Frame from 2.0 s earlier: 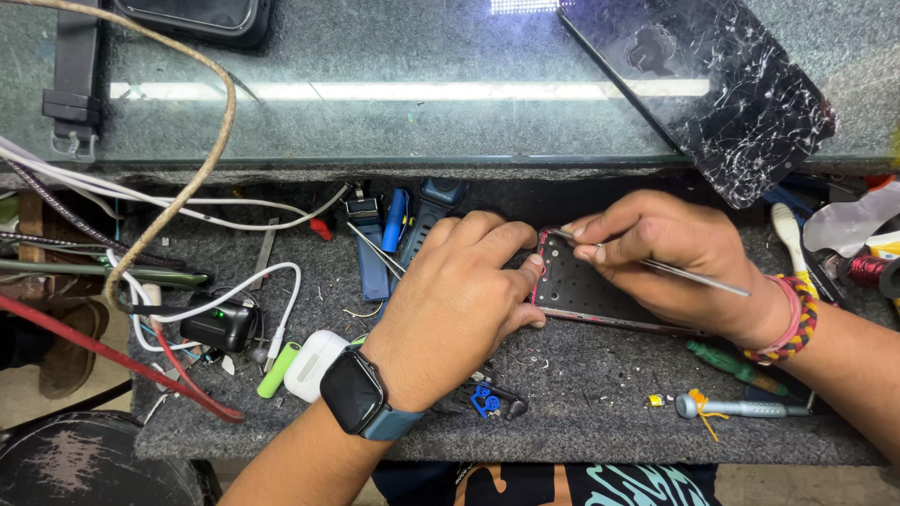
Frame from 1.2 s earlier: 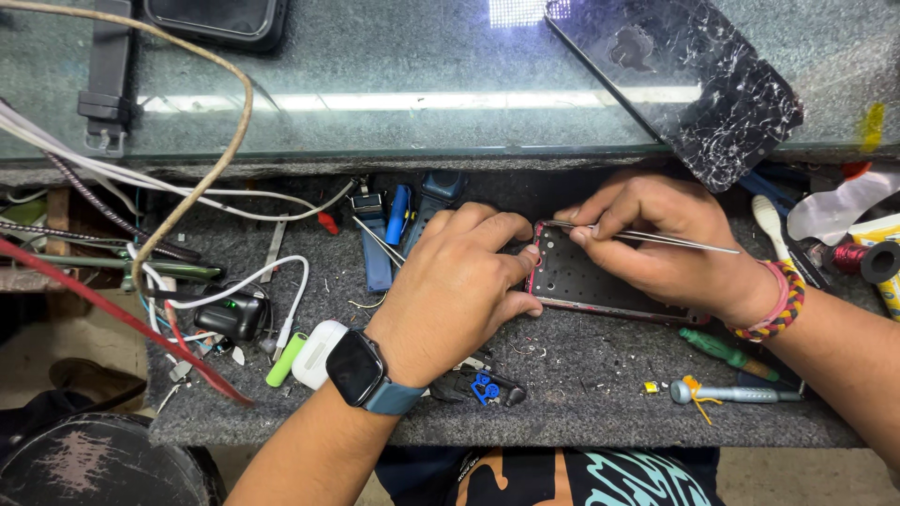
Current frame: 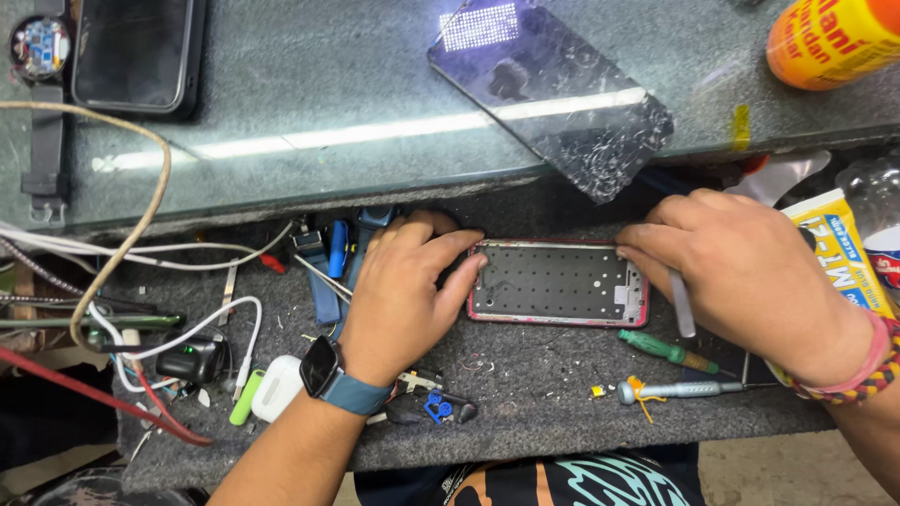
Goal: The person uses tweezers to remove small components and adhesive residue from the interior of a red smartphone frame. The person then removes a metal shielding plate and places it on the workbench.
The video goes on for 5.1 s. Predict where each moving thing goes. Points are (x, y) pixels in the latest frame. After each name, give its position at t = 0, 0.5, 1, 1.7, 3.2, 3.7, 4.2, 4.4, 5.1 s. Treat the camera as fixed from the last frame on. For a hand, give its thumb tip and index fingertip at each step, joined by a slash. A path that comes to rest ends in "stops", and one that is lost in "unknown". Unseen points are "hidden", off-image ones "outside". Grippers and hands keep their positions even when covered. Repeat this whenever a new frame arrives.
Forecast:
red smartphone frame: (557, 282) (564, 276) (564, 273) (562, 272) (562, 271) (560, 269) (537, 280) (529, 286) (508, 294)
metal tweezers: (679, 295) (685, 294) (690, 292) (667, 251) (753, 276) (739, 280) (714, 262) (702, 247) (559, 271)
left hand: (477, 265)/(474, 237) (506, 335)/(480, 219) (496, 338)/(493, 230) (493, 325)/(495, 242) (500, 326)/(485, 232) (498, 326)/(487, 231) (484, 333)/(469, 237) (478, 341)/(464, 245) (477, 343)/(468, 234)
right hand: (622, 269)/(627, 244) (632, 257)/(636, 232) (634, 256)/(638, 231) (634, 267)/(643, 235) (680, 271)/(704, 264) (660, 263)/(691, 264) (673, 253)/(702, 272) (680, 248)/(706, 273) (554, 259)/(545, 267)

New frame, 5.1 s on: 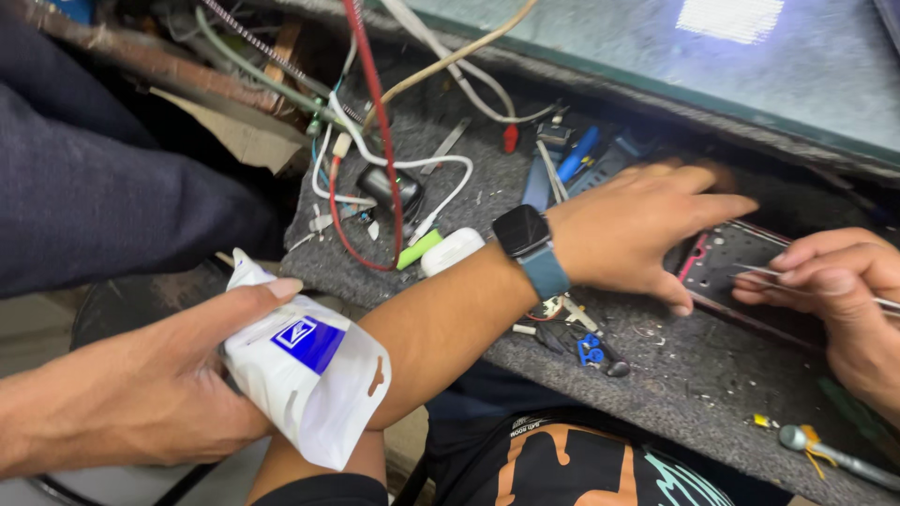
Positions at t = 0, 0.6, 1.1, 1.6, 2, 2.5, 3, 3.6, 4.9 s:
red smartphone frame: (762, 281) (766, 280) (743, 260) (736, 260) (732, 257) (730, 255) (729, 255) (740, 263) (724, 266)
metal tweezers: (823, 287) (849, 298) (835, 299) (828, 316) (823, 321) (825, 314) (821, 320) (833, 305) (783, 286)
left hand: (679, 312)/(752, 198) (676, 310)/(749, 212) (680, 308)/(747, 210) (679, 308)/(753, 207) (682, 310)/(753, 206) (679, 311)/(749, 207) (683, 305)/(754, 205) (678, 299)/(740, 192) (684, 294)/(731, 208)
right hand: (827, 272)/(803, 275) (774, 285)/(806, 282) (744, 276)/(778, 285) (739, 296)/(786, 307) (733, 303)/(770, 308) (731, 297)/(778, 306) (731, 301)/(770, 306) (747, 278)/(781, 281) (729, 279)/(729, 233)

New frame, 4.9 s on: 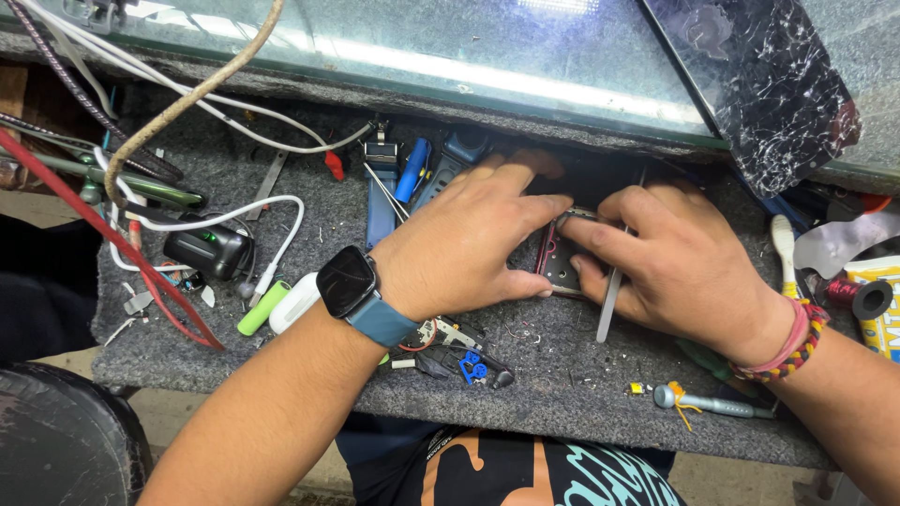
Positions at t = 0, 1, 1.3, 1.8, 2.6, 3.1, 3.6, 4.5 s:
red smartphone frame: (570, 259) (639, 281) (634, 287) (630, 290) (637, 305) (637, 311) (641, 318) (655, 337)
metal tweezers: (619, 267) (705, 282) (712, 289) (709, 296) (726, 302) (723, 307) (735, 305) (792, 333)
left hand: (544, 292)/(564, 203) (608, 379)/(644, 195) (613, 380)/(649, 196) (614, 385)/(646, 199) (623, 400)/(654, 204) (621, 403)/(652, 206) (609, 415)/(654, 214) (579, 250)/(624, 219)
right hand: (577, 269)/(566, 228) (621, 349)/(669, 205) (629, 353)/(657, 232) (634, 356)/(646, 267) (647, 365)/(663, 269) (643, 375)/(654, 274) (656, 361)/(654, 278) (694, 296)/(674, 254)

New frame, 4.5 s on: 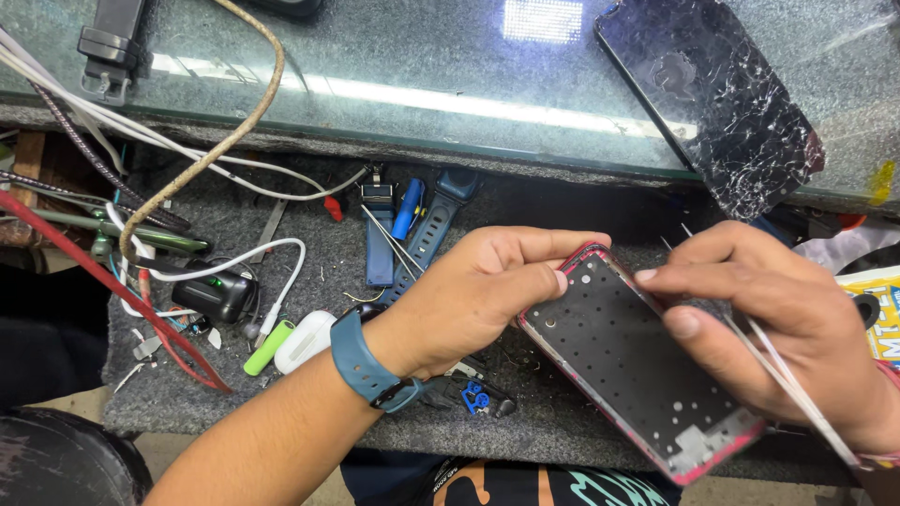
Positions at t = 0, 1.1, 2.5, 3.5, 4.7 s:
red smartphone frame: (640, 363) (647, 358) (638, 338) (651, 315) (681, 280)
metal tweezers: (769, 354) (778, 373) (801, 369) (838, 351) (882, 290)
left hand: (561, 281)/(604, 248) (594, 364)/(647, 254) (603, 319)/(637, 299) (573, 314)/(591, 283) (558, 267)/(571, 240)
right hand: (675, 320)/(653, 281) (686, 392)/(680, 342) (682, 342)/(677, 314) (728, 351)/(709, 324) (825, 322)/(809, 294)

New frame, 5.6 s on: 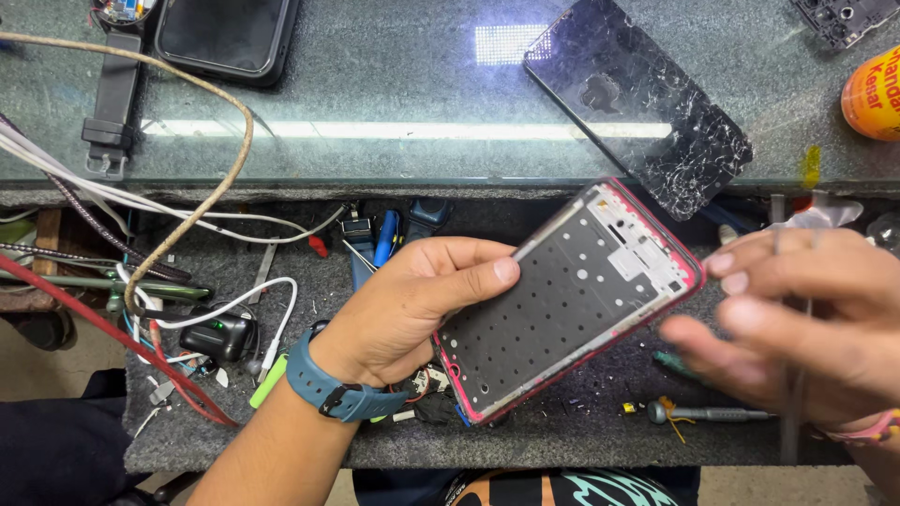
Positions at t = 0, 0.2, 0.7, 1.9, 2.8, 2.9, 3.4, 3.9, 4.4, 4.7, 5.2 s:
red smartphone frame: (568, 302) (575, 317) (573, 331) (570, 302) (578, 297) (578, 294) (562, 270) (571, 272) (569, 287) (574, 288) (578, 288)
metal tweezers: (790, 330) (759, 340) (699, 348) (655, 347) (680, 333) (675, 334) (605, 333) (740, 332) (711, 304) (709, 303) (734, 309)
left hand: (505, 267)/(537, 267) (524, 282)/(557, 273) (541, 290)/(567, 285) (541, 344)/(548, 320) (550, 331)/(544, 308) (545, 328)/(542, 305) (518, 337)/(529, 277) (516, 319)/(524, 227) (519, 344)/(527, 243) (544, 347)/(556, 261) (543, 343)/(553, 260)
right hand: (670, 332)/(722, 304) (663, 333)/(623, 354) (613, 386)/(601, 360) (585, 349)/(592, 311) (608, 330)/(614, 297) (600, 325)/(612, 300) (565, 340)/(563, 315) (696, 318)/(684, 331) (649, 301)/(665, 291) (646, 297)/(666, 289) (666, 297)/(692, 292)

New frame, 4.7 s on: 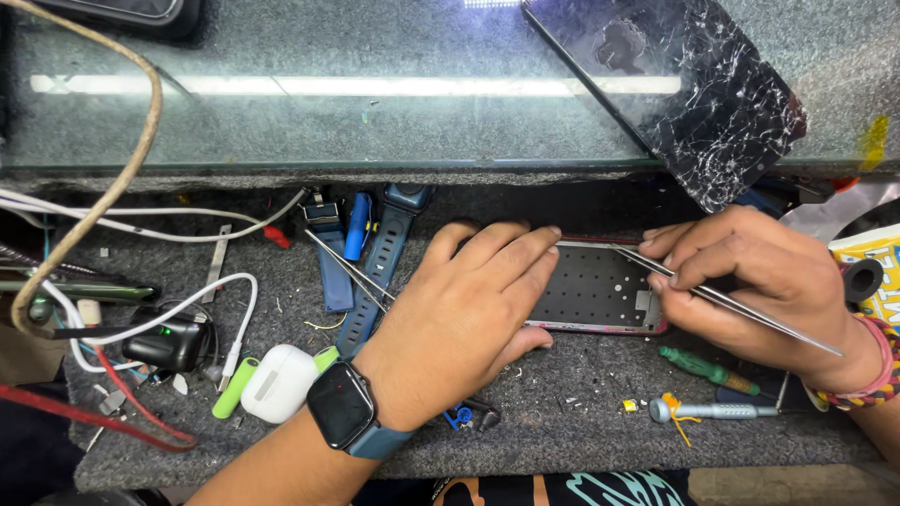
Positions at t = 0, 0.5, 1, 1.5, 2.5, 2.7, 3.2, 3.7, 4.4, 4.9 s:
red smartphone frame: (577, 285) (581, 284) (582, 286) (589, 287) (550, 284) (545, 285) (527, 281) (541, 278) (554, 281) (555, 279)
metal tweezers: (728, 301) (755, 305) (743, 293) (759, 289) (775, 277) (755, 289) (728, 298) (706, 338) (692, 342) (689, 331)
left hand: (542, 351)/(556, 254) (541, 345)/(552, 253) (541, 347)/(556, 254) (547, 349)/(562, 254) (540, 352)/(545, 239) (546, 358)/(553, 238) (569, 346)/(578, 257) (572, 330)/(592, 263) stops
right hand: (656, 291)/(680, 284) (676, 290)/(707, 286) (668, 286)/(696, 278) (677, 279)/(714, 277) (686, 267)/(709, 252) (673, 285)/(699, 278) (648, 277)/(679, 281) (632, 305)/(673, 313) (623, 308)/(659, 317) (614, 297)/(650, 305)

